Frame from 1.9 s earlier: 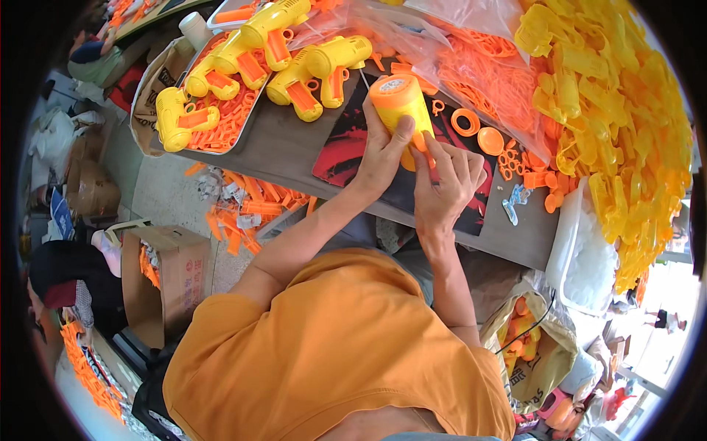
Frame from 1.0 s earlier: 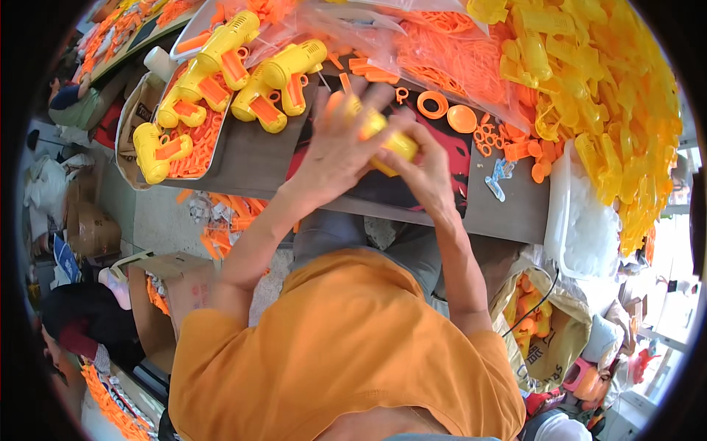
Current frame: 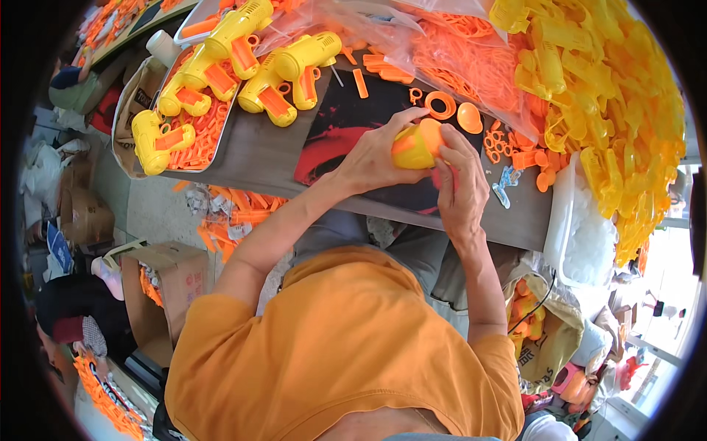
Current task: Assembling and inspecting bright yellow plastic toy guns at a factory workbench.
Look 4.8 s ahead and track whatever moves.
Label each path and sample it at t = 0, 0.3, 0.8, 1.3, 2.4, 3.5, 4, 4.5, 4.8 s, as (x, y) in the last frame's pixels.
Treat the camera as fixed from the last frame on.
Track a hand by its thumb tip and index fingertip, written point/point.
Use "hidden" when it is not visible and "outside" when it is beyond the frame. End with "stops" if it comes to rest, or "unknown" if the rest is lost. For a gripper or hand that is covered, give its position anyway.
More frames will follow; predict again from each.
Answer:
yellow toy gun: (415, 147) (430, 167) (430, 189) (389, 162) (411, 185) (332, 180) (342, 176) (348, 163) (380, 164)
orange handle end cap: (545, 181) (545, 181) (545, 181) (549, 173) (481, 193) (399, 200) (410, 197) (422, 191) (438, 203)
small orange ring: hidden hidden hidden hidden hidden hidden hidden (454, 107) (450, 140)
left hand: (429, 175)/(424, 113) (427, 191)/(442, 138) (425, 212)/(442, 174) (397, 183)/(383, 122) (424, 192)/(417, 139) (328, 153)/(323, 139) (341, 150)/(330, 135) (359, 144)/(337, 112) (400, 158)/(372, 104)
right hand: (435, 159)/(442, 148) (469, 150)/(466, 143) (436, 146)/(429, 152) (538, 177)/(546, 174) (471, 133)/(431, 133) (456, 34)/(464, 33) (452, 26)/(460, 34) (462, 110)/(456, 107) (458, 145)/(450, 122)

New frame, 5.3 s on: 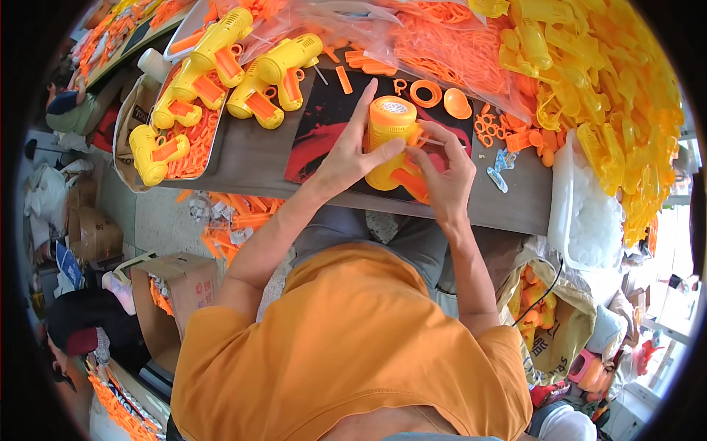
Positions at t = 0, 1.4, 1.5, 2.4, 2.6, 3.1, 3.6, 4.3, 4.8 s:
yellow toy gun: (391, 143) (370, 157) (358, 154) (380, 149) (410, 155) (407, 157) (415, 159) (422, 160) (424, 166)
orange handle end cap: (426, 198) (345, 210) (330, 207) (354, 202) (378, 202) (392, 208) (378, 207) (382, 206) (384, 206)
orange oval trim loop: hidden hidden hidden hidden (456, 101) (439, 146) (408, 151) (414, 151) hidden
orange oval trim loop: hidden hidden hidden hidden (432, 107) (387, 109) stops
blue oval sticker: (497, 180) (497, 180) (497, 180) (497, 180) (497, 180) (497, 180) (493, 176) (489, 171) (476, 150)
left hand: (407, 151)/(382, 85) (362, 174)/(366, 131) (347, 165)/(345, 128) (372, 162)/(372, 125) (401, 163)/(401, 127) (410, 165)/(406, 129) (399, 149)/(399, 135) (415, 147)/(415, 124) (472, 143)/(479, 128)
right hand: (415, 149)/(421, 125) (407, 113)/(409, 106) (383, 98)/(387, 94) (451, 71)/(456, 69) (461, 102)/(459, 96) (423, 143)/(424, 136) (476, 154)/(479, 146) (494, 178)/(497, 178) (487, 166)/(488, 163)

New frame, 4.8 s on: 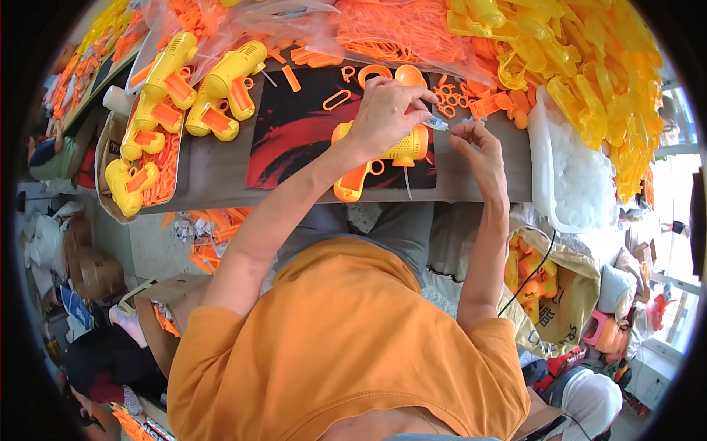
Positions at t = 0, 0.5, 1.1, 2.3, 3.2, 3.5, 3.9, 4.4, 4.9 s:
yellow toy gun: (378, 151) (378, 151) (376, 145) (360, 150) (375, 148) (371, 147) (321, 131) (356, 140) (355, 147)
orange handle end cap: (346, 197) (346, 197) (348, 197) (348, 198) (349, 200) (349, 204) (363, 164) (383, 188) (385, 189)
orange oval trim loop: (337, 100) (337, 100) (337, 100) (337, 100) (337, 100) (337, 100) (349, 107) (365, 116) (365, 127)
blue oval sticker: (435, 122) (416, 105) (409, 139) (367, 137) (367, 140) (371, 146) hidden hidden hidden
left hand: (428, 117)/(433, 99) (409, 100)/(410, 87) (364, 145)/(363, 130) (365, 149)/(365, 131) (358, 153)/(365, 143) (340, 149)/(349, 130) (306, 149)/(293, 97) (352, 126)/(361, 104) (356, 133)/(356, 110)
right hand: (450, 138)/(452, 134) (447, 119)/(452, 116) (429, 138)/(433, 140) (389, 156)/(372, 137) (384, 137)/(384, 118) (384, 154)/(380, 119) (341, 101)/(336, 93) (382, 112)/(384, 111) (359, 125)/(365, 123)

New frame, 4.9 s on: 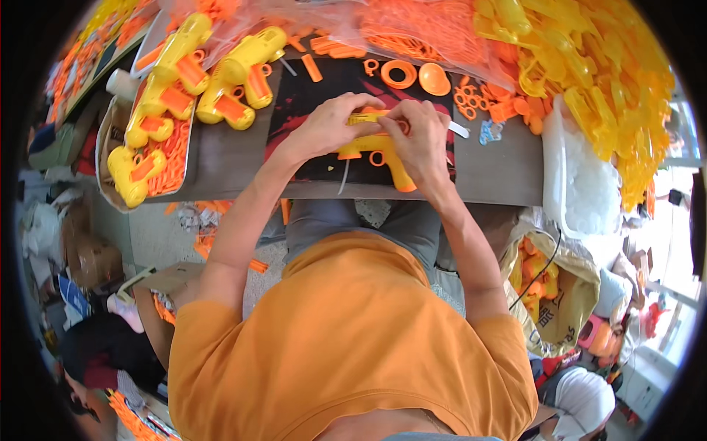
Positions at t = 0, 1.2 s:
blue oval sticker: (486, 132) (437, 117)
left hand: (380, 129)/(379, 105) (433, 114)/(437, 88)
right hand: (383, 121)/(389, 119) (439, 133)/(435, 131)

